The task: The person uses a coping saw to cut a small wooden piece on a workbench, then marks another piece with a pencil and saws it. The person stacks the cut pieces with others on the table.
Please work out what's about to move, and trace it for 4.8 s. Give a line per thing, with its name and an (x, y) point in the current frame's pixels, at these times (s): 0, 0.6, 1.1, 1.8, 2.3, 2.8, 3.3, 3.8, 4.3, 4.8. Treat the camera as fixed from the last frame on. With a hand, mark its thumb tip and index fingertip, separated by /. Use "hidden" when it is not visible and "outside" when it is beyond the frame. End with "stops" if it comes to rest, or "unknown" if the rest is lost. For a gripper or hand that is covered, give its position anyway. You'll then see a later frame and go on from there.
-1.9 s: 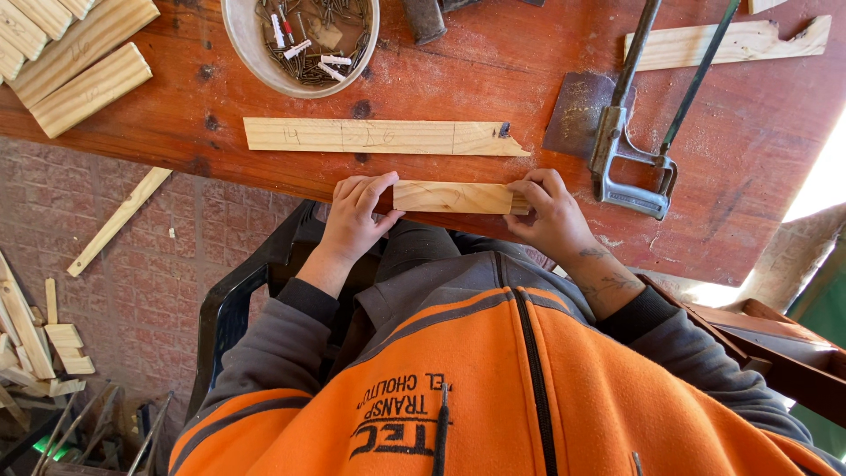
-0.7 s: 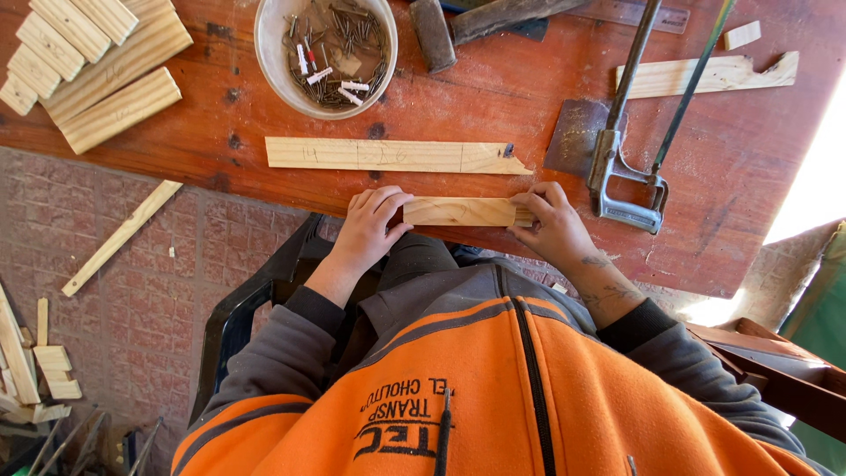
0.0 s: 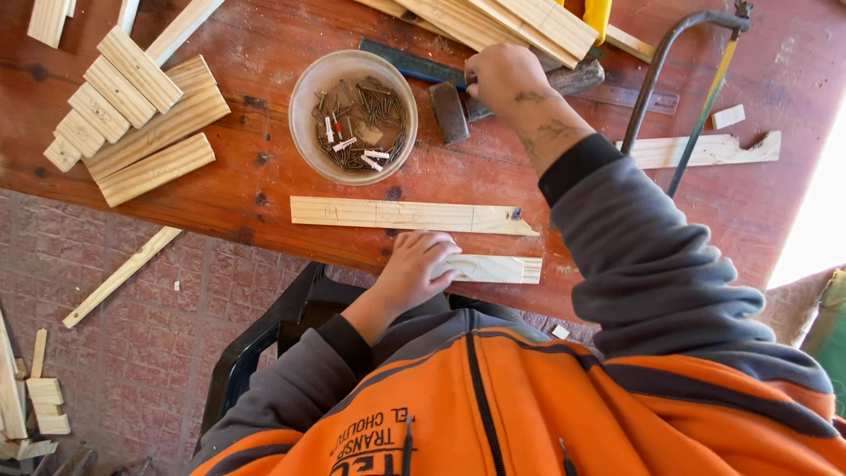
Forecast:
short pine block with curved grain: (471, 268) (468, 265) (471, 264) (472, 266) (470, 266) (449, 239) (451, 215) stops
short pine block with straight grain: (486, 270) (486, 270) (492, 268) (494, 269) (492, 270) (497, 271) (490, 264) (470, 238) (466, 210) (525, 205)
blue pencil: hidden (585, 99) (562, 309) (543, 322) (553, 313) (575, 288) (597, 274) (624, 185) (542, 152) (542, 152)
metal-framed hacksaw: (674, 132) (674, 132) (674, 132) (674, 132) (674, 132) (674, 132) (674, 132) (674, 132) (666, 142) (675, 178)
long marked pine strip with a broken, knotted end: (412, 216) (412, 216) (412, 216) (412, 216) (412, 216) (410, 215) (415, 202) (415, 202) (416, 198) (407, 192)
left hand: (454, 272)/(455, 251) (480, 287)/(488, 246) (480, 282)/(492, 253) (484, 282)/(495, 253) (484, 281)/(495, 254) (480, 275)/(489, 246) (490, 276)/(496, 249) (475, 263)/(483, 220) (462, 239)/(481, 200) (510, 231)/(533, 197)
right hand: (470, 89)/(474, 89) (551, 112)/(564, 112) (543, 291)/(540, 275) (531, 305)/(533, 306) (539, 296)/(541, 285) (544, 272)/(537, 271) (572, 245)/(561, 234) (576, 192)/(560, 192) (586, 233)/(604, 232) (600, 293)/(622, 294)

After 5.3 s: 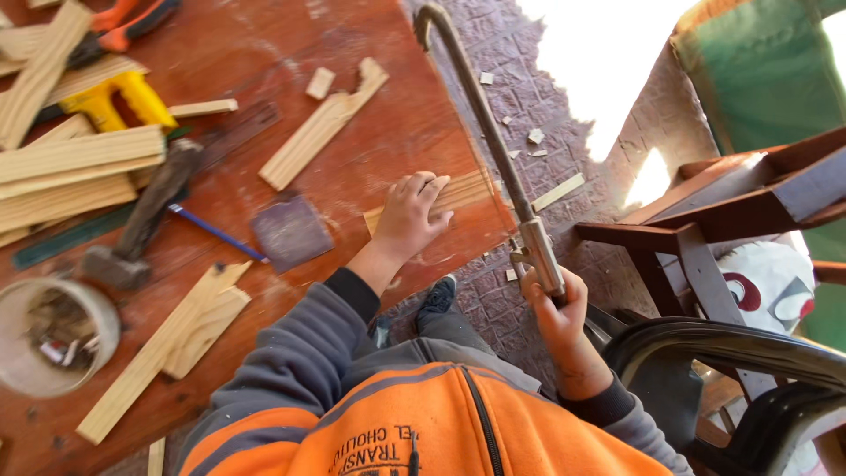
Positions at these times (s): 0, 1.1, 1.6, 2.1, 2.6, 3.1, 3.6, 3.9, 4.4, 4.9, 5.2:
short pine block with straight grain: (427, 204) (490, 175) (489, 177) (486, 180) (484, 179) (481, 179) (483, 182) (470, 191) (409, 253) (409, 253) (405, 237)
metal-framed hacksaw: (493, 152) (526, 144) (525, 141) (538, 176) (530, 147) (522, 132) (538, 167) (534, 165) (364, 97) (319, 65) (319, 65)
left hand: (446, 216)/(446, 182) (508, 185)/(503, 154) (507, 182)/(503, 153) (509, 182)/(501, 155) (508, 181)/(506, 149) (505, 180)/(502, 148) (507, 180)/(502, 152) (498, 191)/(487, 163) (316, 262)/(311, 254) (225, 352)/(194, 328) (208, 361)/(179, 343)
right hand: (525, 286)/(526, 298) (570, 274)/(577, 287) (570, 269)/(576, 285) (588, 305)/(591, 319) (575, 267)/(579, 280) (562, 260)/(569, 274) (583, 296)/(587, 309) (583, 313)/(591, 320) (389, 232)/(414, 225) (371, 245)/(367, 206) (416, 245)/(399, 214)

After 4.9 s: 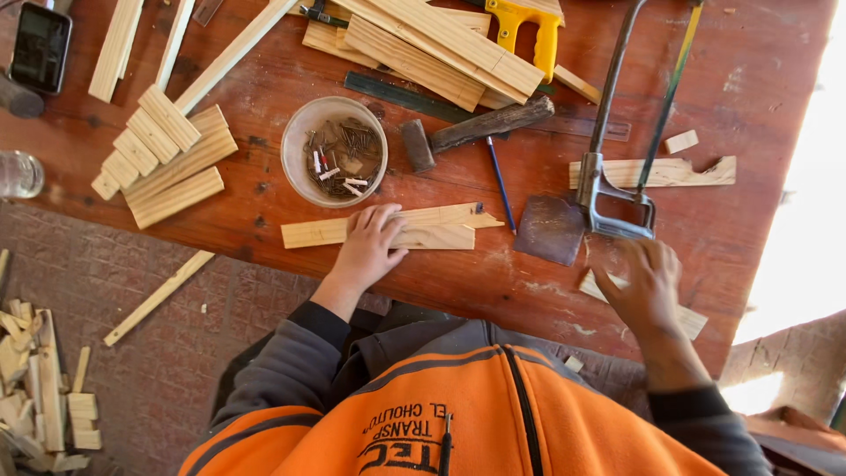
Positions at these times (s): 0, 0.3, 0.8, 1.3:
short pine block with curved grain: (426, 237) (417, 239) (409, 220) (419, 182)
short pine block with straight grain: (642, 304) (621, 282) (485, 202) (477, 216)
left hand: (402, 255)/(404, 222) (394, 254)/(391, 226) (386, 247)/(379, 216) (385, 201)/(382, 170)
right hand: (591, 269)/(619, 241) (610, 291)/(619, 260) (482, 218)/(485, 189) (457, 174)/(456, 165)

